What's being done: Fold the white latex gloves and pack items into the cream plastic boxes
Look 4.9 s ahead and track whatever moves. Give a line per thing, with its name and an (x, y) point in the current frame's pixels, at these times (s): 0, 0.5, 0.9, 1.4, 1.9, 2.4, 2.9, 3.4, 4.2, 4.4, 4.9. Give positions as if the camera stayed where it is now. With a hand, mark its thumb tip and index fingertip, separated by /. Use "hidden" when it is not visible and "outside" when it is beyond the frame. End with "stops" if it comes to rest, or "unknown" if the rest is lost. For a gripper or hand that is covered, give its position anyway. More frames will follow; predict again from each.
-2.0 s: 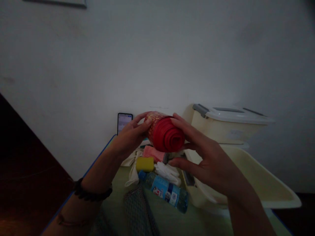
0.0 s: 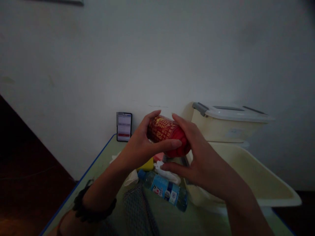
red roll with gold-printed wrapper: (168, 135) (182, 137) (174, 140) (190, 147) (206, 144) (241, 154) (206, 172) (202, 170) (205, 174) stops
left hand: (175, 141)/(161, 112) (163, 122)/(164, 116) (164, 129)/(162, 120) (179, 138)/(173, 128) (191, 154)/(184, 127) (194, 170)/(192, 150) (195, 170)/(192, 151) (195, 169)/(191, 150) (166, 164)/(168, 162) (153, 163)/(151, 165) (134, 169)/(136, 164)
right hand: (165, 163)/(173, 117) (184, 160)/(189, 116) (183, 138)/(183, 114) (191, 174)/(191, 129) (208, 163)/(207, 127) (239, 163)/(237, 141) (204, 175)/(215, 171) (199, 171)/(199, 165) (200, 163)/(197, 163) (177, 164)/(175, 161) outside/(125, 211)

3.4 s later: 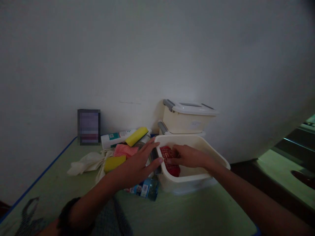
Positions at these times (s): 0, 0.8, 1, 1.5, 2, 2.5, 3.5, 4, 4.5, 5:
gray mesh scrub cloth with loop: hidden outside outside outside outside (84, 157) (68, 197) stops
white latex glove: (86, 163) (86, 163) (86, 163) (86, 163) (86, 163) (86, 163) (86, 163) (92, 167) (98, 158) (124, 171)
left hand: (162, 160)/(160, 143) (135, 160)/(138, 158) (121, 162)/(120, 165) (100, 173)/(105, 167) outside (99, 141)/(99, 147) (93, 169)/(97, 160) (92, 174)/(102, 162) (104, 150)/(108, 150) (127, 154)/(125, 160)
right hand: (168, 162)/(168, 157) (165, 154)/(165, 155) (144, 157)/(143, 155) outside/(86, 224) (108, 218)/(105, 202) (124, 196)/(124, 174) (125, 198)/(124, 175) (129, 193)/(125, 174) (130, 189)/(127, 177) (129, 186)/(129, 172)

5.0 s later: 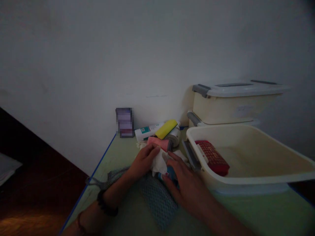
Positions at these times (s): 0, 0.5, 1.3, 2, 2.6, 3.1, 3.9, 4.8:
white latex glove: (160, 162) (159, 161) (159, 161) (165, 154) (167, 159) (163, 164) (165, 166) (160, 178)
left hand: (161, 147)/(159, 152) (161, 157)/(156, 153) (159, 156)/(157, 157) (159, 161)/(156, 150) (155, 156)/(155, 152) (152, 154)/(150, 151) (156, 160)/(159, 155) (148, 148)/(153, 149)
right hand: (166, 177)/(164, 163) (167, 177)/(163, 157) (168, 176)/(164, 168) (171, 175)/(170, 155) (168, 177)/(174, 150) (174, 180)/(165, 166) (172, 181)/(162, 161) (166, 188)/(169, 153)

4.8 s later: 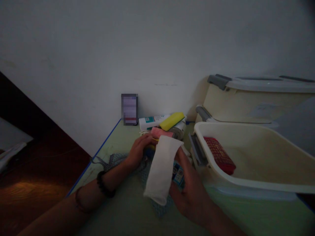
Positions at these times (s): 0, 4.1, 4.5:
white latex glove: (161, 167) (152, 148) (154, 148)
left hand: (151, 137)/(156, 139) (152, 128)/(153, 128) (157, 132)/(153, 132)
right hand: (167, 178)/(174, 144) (160, 129)/(152, 129) (158, 127)/(152, 127)

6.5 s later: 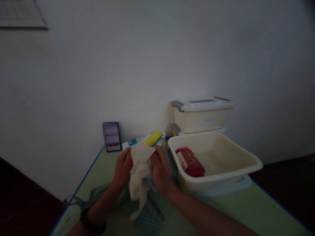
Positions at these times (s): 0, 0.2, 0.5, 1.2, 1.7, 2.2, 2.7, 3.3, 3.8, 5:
white latex glove: (140, 174) (144, 180) (139, 185) (140, 186) (142, 182) (135, 180) (135, 187) (137, 178) (137, 177) (137, 180)
right hand: (151, 151)/(146, 153) (153, 154)/(149, 155) (143, 160)/(142, 164) (141, 161)/(143, 163) (147, 157)/(147, 156) (143, 161)/(142, 154) (140, 161)/(142, 159) (147, 161)/(144, 162) (145, 163)/(147, 161) (142, 166)/(141, 159)

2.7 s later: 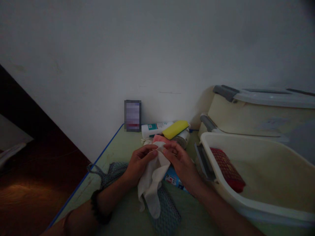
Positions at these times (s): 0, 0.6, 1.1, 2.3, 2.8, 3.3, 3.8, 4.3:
white latex glove: (154, 176) (156, 165) (157, 165) (157, 169) (160, 166) (161, 163) stops
left hand: (158, 153)/(157, 150) (151, 145)/(150, 143) (153, 146)/(152, 142) (153, 145)/(151, 145) (151, 147)/(154, 147) (155, 147)/(152, 145) (153, 147)/(151, 149) (156, 152)/(153, 155)
right hand: (163, 150)/(164, 148) (171, 152)/(166, 151) (168, 153)/(170, 151) (165, 156)/(165, 147) (168, 152)/(168, 146) (178, 146)/(169, 143) (179, 146)/(178, 144) (173, 153)/(175, 145)

